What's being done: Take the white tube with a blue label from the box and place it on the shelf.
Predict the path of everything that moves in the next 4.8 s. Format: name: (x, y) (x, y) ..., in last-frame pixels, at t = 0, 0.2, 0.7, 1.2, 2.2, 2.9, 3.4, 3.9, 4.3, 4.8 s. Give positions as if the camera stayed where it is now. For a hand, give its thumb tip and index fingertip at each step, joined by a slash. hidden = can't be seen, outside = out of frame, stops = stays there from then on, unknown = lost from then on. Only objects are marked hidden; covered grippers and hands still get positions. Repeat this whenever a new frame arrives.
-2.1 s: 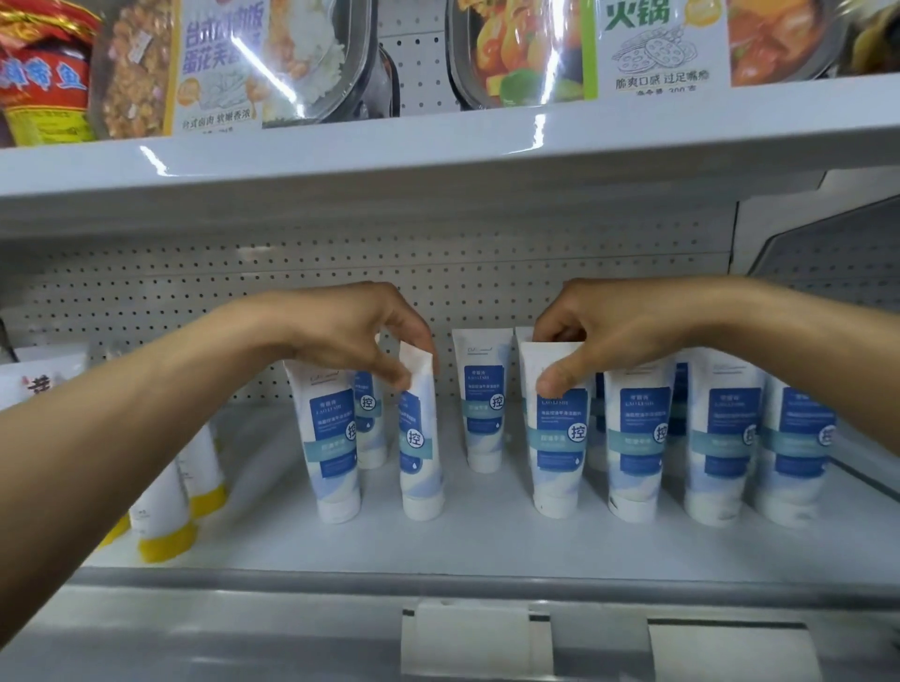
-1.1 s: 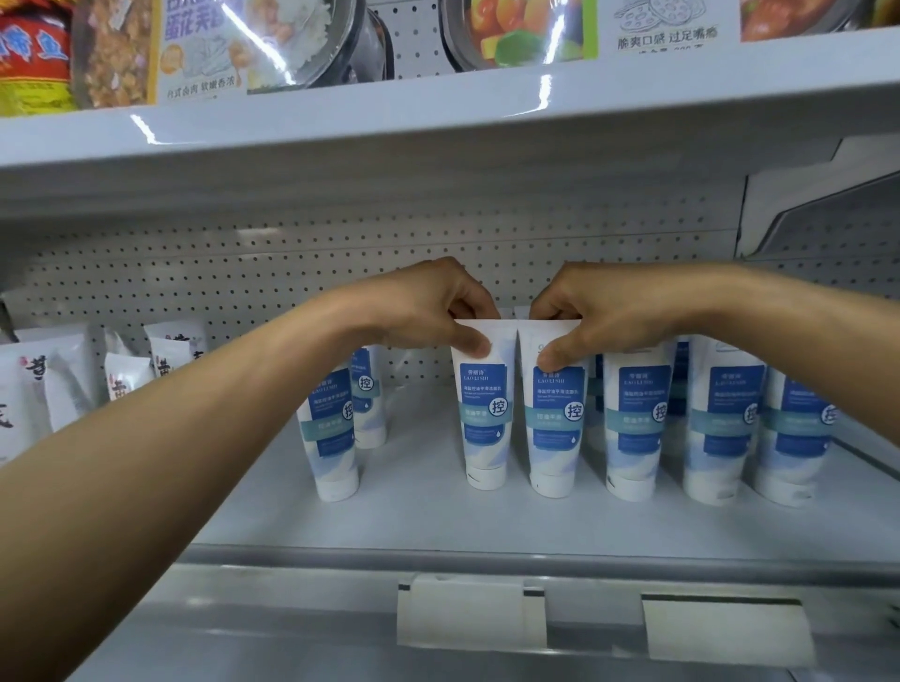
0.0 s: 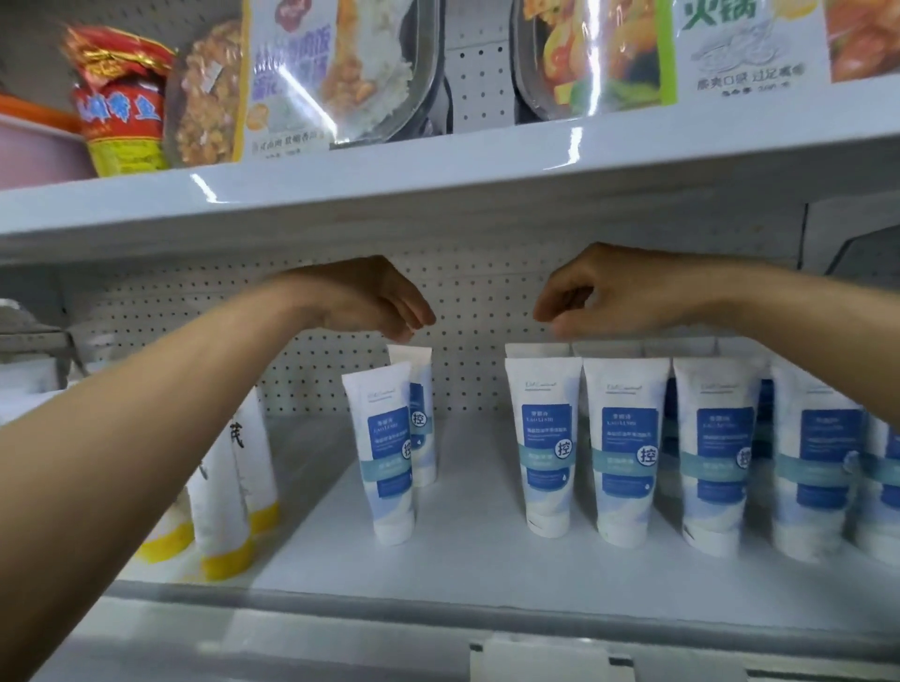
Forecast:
white tube with blue label: (418, 413) (418, 412) (464, 411) (473, 414) (470, 348) stops
white tube with blue label: (385, 453) (385, 453) (385, 453) (385, 453) (445, 442) (470, 438) (471, 431) stops
left hand: (409, 339)/(435, 322) (403, 368)/(418, 359) (467, 360)/(473, 356) (475, 360)/(481, 358) (449, 393)/(444, 387) (479, 434)/(436, 373) (500, 509)/(457, 465) (492, 514)/(474, 489) (492, 516)/(477, 490) (487, 514)/(474, 497)
right hand: (541, 327)/(529, 320) (523, 348)/(513, 342) (517, 367)/(521, 368) (516, 366)/(519, 368) (516, 394)/(521, 392) (521, 369)/(534, 336) (546, 521)/(568, 506) (550, 524)/(571, 523) (532, 517)/(570, 516) (528, 513)/(562, 513)

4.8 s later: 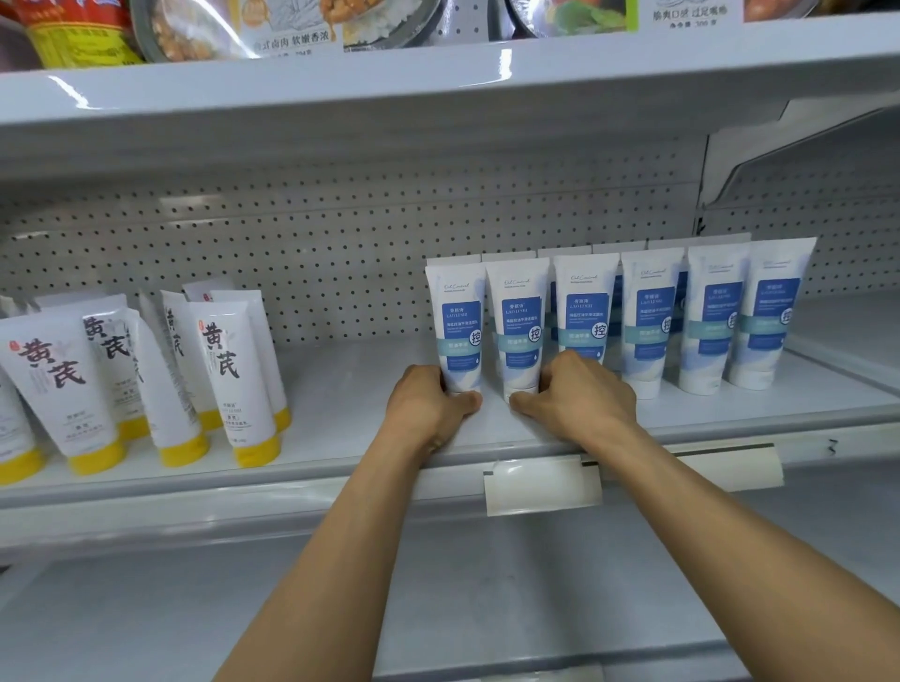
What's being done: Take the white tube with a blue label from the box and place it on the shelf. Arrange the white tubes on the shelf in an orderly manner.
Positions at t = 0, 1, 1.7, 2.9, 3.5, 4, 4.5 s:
white tube with yellow cap: (266, 360) (266, 360) (266, 360) (266, 360) (266, 360) (238, 345) (234, 342)
left hand: (479, 393)/(464, 384) (584, 378)/(557, 377) (602, 381)/(560, 374) (556, 400)/(530, 362) (185, 406)/(194, 383) (219, 422)/(206, 404) (260, 415)/(189, 373)
right hand: (512, 387)/(537, 386) (649, 373)/(668, 381) (634, 375)/(656, 368) (606, 375)/(594, 349) (292, 375)/(287, 377) (280, 392)/(292, 361) (260, 384)/(257, 356)

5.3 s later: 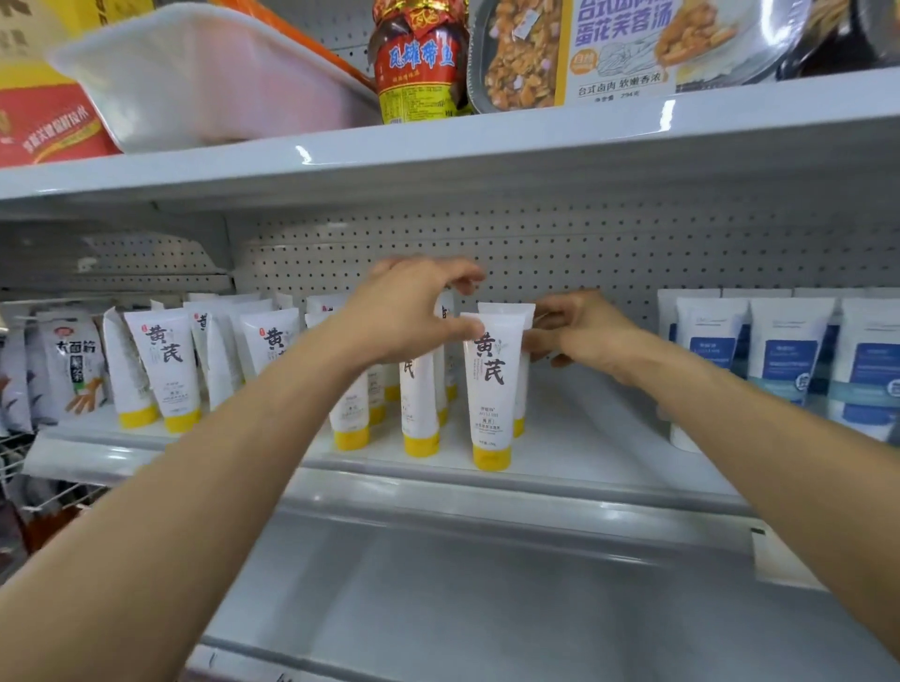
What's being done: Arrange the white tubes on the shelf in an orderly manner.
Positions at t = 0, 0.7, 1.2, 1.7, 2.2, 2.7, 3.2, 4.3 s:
white tube with yellow cap: (520, 366) (528, 308) (525, 307) (526, 307) (515, 308) stops
white tube with yellow cap: hidden hidden hidden hidden (419, 374) (419, 374) (419, 374) (433, 311)
left hand: (488, 324)/(488, 269) (502, 346)/(494, 320) (503, 348)/(490, 324) (504, 338)/(495, 305) (456, 282)/(459, 282) (428, 348)/(427, 334) (431, 346)/(428, 333) (423, 307)/(437, 294)
right hand: (513, 338)/(512, 324) (515, 340)/(506, 323) (515, 341)/(511, 329) (524, 334)/(521, 323) (539, 280)/(527, 273) (471, 328)/(478, 317) (481, 341)/(483, 338) (486, 298)/(484, 290)

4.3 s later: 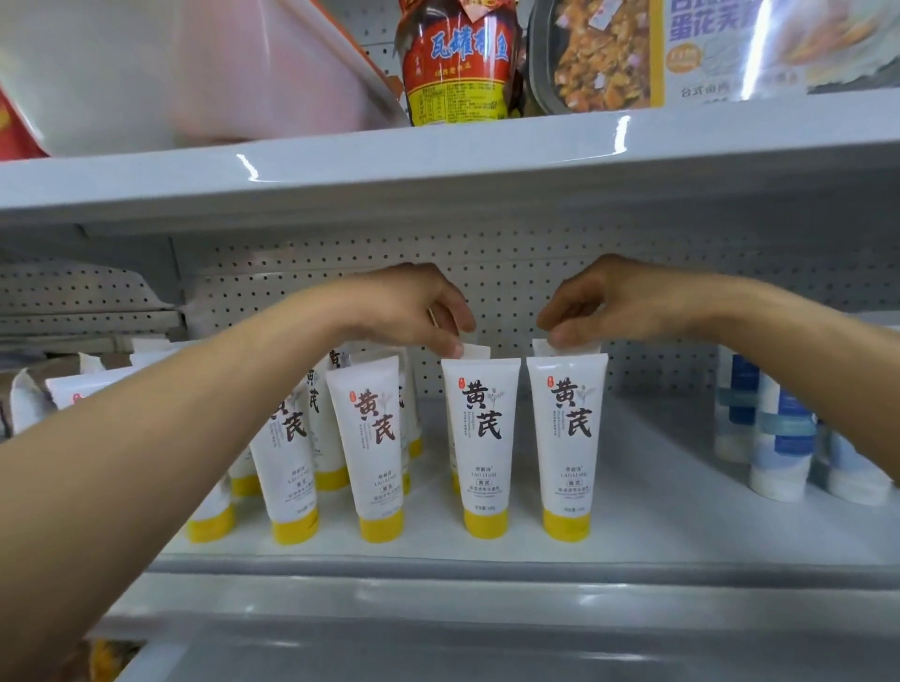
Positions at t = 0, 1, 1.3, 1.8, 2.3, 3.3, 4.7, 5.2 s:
white tube with yellow cap: (562, 347) (545, 350) (544, 348) (557, 349) (540, 350) (530, 424) stops
white tube with yellow cap: (471, 353) (486, 349) (485, 350) (437, 390) stops
white tube with yellow cap: hidden hidden hidden (464, 335) (483, 335) (491, 337) (461, 337) (461, 337)
white tube with yellow cap: (371, 449) (371, 449) (371, 449) (371, 449) (371, 449) (371, 449) (402, 442) (407, 444)
left hand: (466, 351)/(475, 333) (490, 371)/(487, 366) (490, 372)/(485, 367) (469, 315)/(458, 318) (474, 339)/(471, 332) (481, 342)/(479, 341) (409, 394)/(388, 388) (415, 394)/(400, 391)
right hand: (547, 338)/(535, 327) (534, 366)/(533, 369) (534, 369)/(531, 370) (530, 317)/(528, 332) (536, 366)/(537, 371) (532, 348)/(520, 346) (456, 412)/(484, 400) (454, 409)/(481, 400)

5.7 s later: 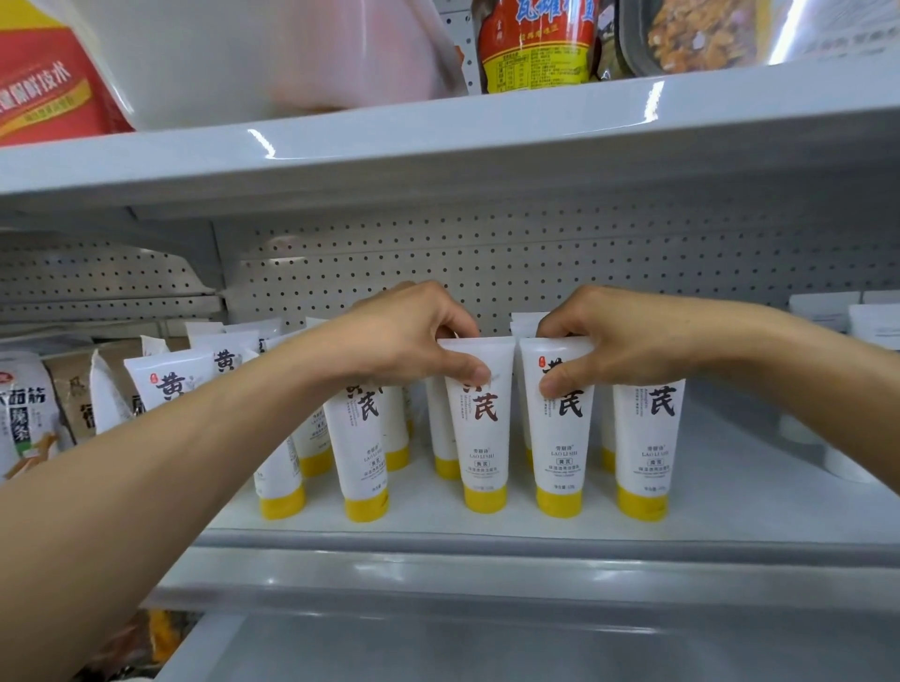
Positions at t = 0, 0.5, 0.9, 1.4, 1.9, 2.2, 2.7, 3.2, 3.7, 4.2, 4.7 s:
white tube with yellow cap: (519, 366) (519, 366) (525, 370) (524, 367) (523, 366) (542, 334) stops
white tube with yellow cap: (442, 418) (442, 418) (433, 392) (481, 330) (486, 331) (477, 336) stops
white tube with yellow cap: hidden (436, 372) (436, 372) (436, 372) (436, 372) (436, 372) (456, 318) (466, 309) (479, 316) (486, 319) (491, 319)
left hand: (493, 377)/(485, 368) (462, 282)/(472, 283) (459, 338)/(441, 349) (480, 341)/(475, 342) (481, 341)/(475, 344) (463, 276)/(479, 281) (459, 324)/(466, 322) (475, 310)/(477, 306) (482, 319)/(486, 315) (480, 322)/(488, 320) (485, 328)/(492, 324)
right hand: (535, 388)/(557, 382) (523, 323)/(536, 336) (524, 332)/(521, 328) (524, 345)/(526, 347) (524, 344)/(527, 346) (524, 309)/(539, 320) (528, 330)/(531, 337) (524, 332)/(523, 339) (525, 332)/(524, 337) (523, 332)/(521, 333) (524, 330)/(518, 332)

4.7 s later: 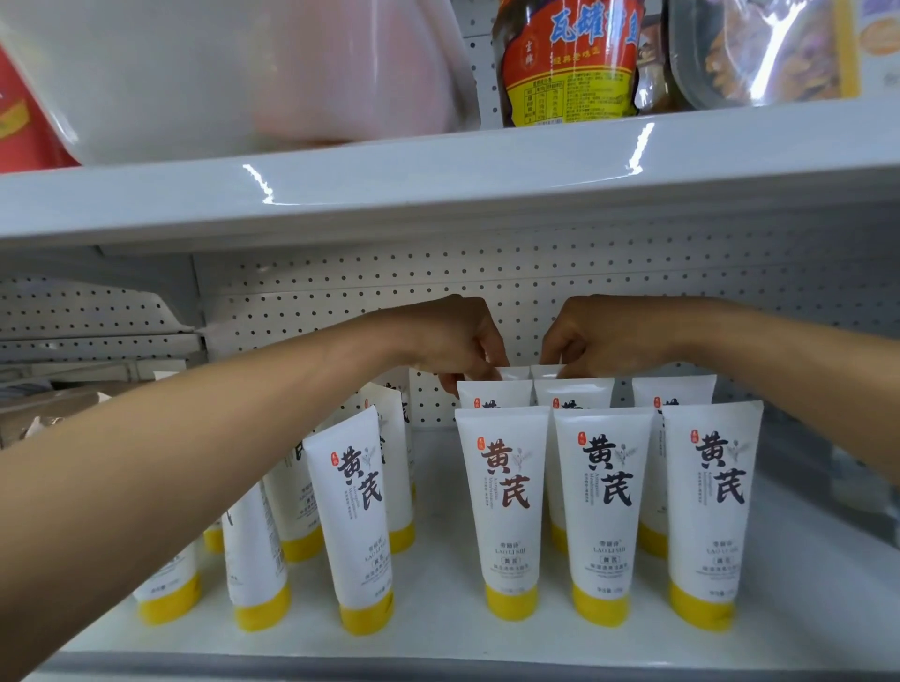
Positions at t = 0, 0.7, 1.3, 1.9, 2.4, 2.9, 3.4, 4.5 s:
white tube with yellow cap: (495, 394) (495, 394) (495, 394) (495, 394) (495, 394) (482, 394) (477, 394) (501, 393)
white tube with yellow cap: (509, 373) (481, 373) (481, 373) (481, 373) (481, 373) hidden hidden (479, 373)
white tube with yellow cap: (353, 519) (353, 519) (367, 515) (417, 510) stops
white tube with yellow cap: (394, 467) (394, 467) (394, 467) (394, 467) (394, 467) (387, 463) (438, 391) (428, 393)
white tube with yellow cap: (397, 380) (397, 380) (397, 380) (397, 380) (397, 380) (397, 380) (397, 380) (380, 439)
left hand: (501, 381)/(508, 375) (440, 328)/(457, 323) (394, 480)/(323, 457) (423, 463)/(408, 458) (393, 359)/(405, 356) (391, 420)/(403, 408) (435, 406)/(439, 393) (401, 377)/(387, 375)
right hand: (547, 385)/(540, 386) (532, 346)/(516, 343) (466, 469)/(480, 459) (478, 466)/(505, 461) (467, 405)/(478, 411) (471, 392)/(465, 377) (472, 407)/(469, 413) (488, 375)/(480, 368)

